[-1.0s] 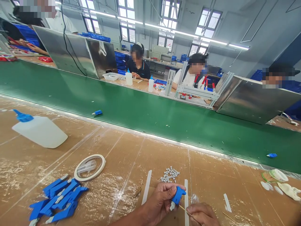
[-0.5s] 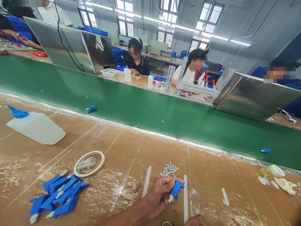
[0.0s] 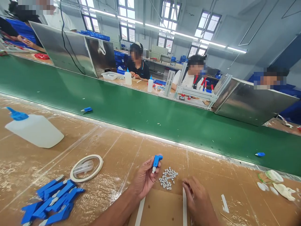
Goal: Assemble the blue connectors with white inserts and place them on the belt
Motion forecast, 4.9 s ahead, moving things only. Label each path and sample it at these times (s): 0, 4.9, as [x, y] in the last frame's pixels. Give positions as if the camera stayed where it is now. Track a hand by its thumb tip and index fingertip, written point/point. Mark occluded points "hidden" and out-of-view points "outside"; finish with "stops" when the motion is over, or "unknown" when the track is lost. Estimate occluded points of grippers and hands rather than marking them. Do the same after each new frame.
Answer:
blue connector with white tip: [157, 163] [174, 192]
left hand: [157, 160]/[160, 159] [173, 184]/[178, 179]

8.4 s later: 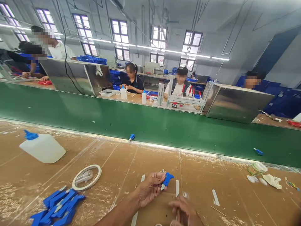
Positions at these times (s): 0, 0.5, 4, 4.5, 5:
blue connector with white tip: [166, 180] [157, 178] [157, 187] [145, 166] [148, 169]
left hand: [167, 177]/[167, 180] [159, 176]/[162, 174] [160, 185]/[166, 186] [147, 166]/[151, 164] [150, 166]/[155, 166]
right hand: [168, 221]/[165, 206] outside unknown

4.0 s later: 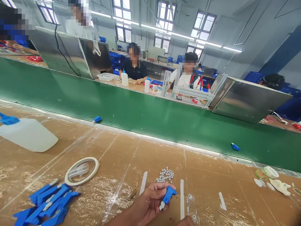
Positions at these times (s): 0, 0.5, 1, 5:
blue connector with white tip: [167, 196] [154, 168] [159, 172] [169, 194]
left hand: [169, 190]/[174, 190] [154, 166]/[157, 163] [157, 167]/[161, 166] [168, 193]/[170, 186]

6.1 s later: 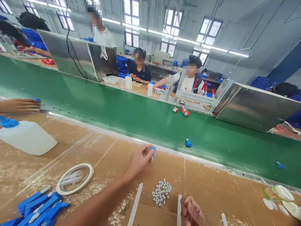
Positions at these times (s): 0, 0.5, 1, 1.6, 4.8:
blue connector with white tip: [153, 151] [138, 132] stops
blue connector with white tip: [188, 143] [190, 146] [174, 162] [143, 217] [140, 199]
left hand: [153, 151]/[153, 150] [185, 140]/[181, 138] [174, 152]/[171, 155] [154, 189]/[152, 192] [149, 192]/[148, 191]

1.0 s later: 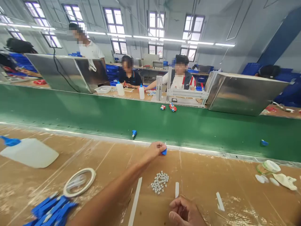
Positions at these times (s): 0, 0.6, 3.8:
blue connector with white tip: [164, 151] [131, 191] [133, 183]
left hand: [168, 146]/[166, 149] [149, 178]/[148, 181] [147, 182]/[145, 182]
right hand: [166, 216]/[169, 213] outside [169, 207]/[165, 207]

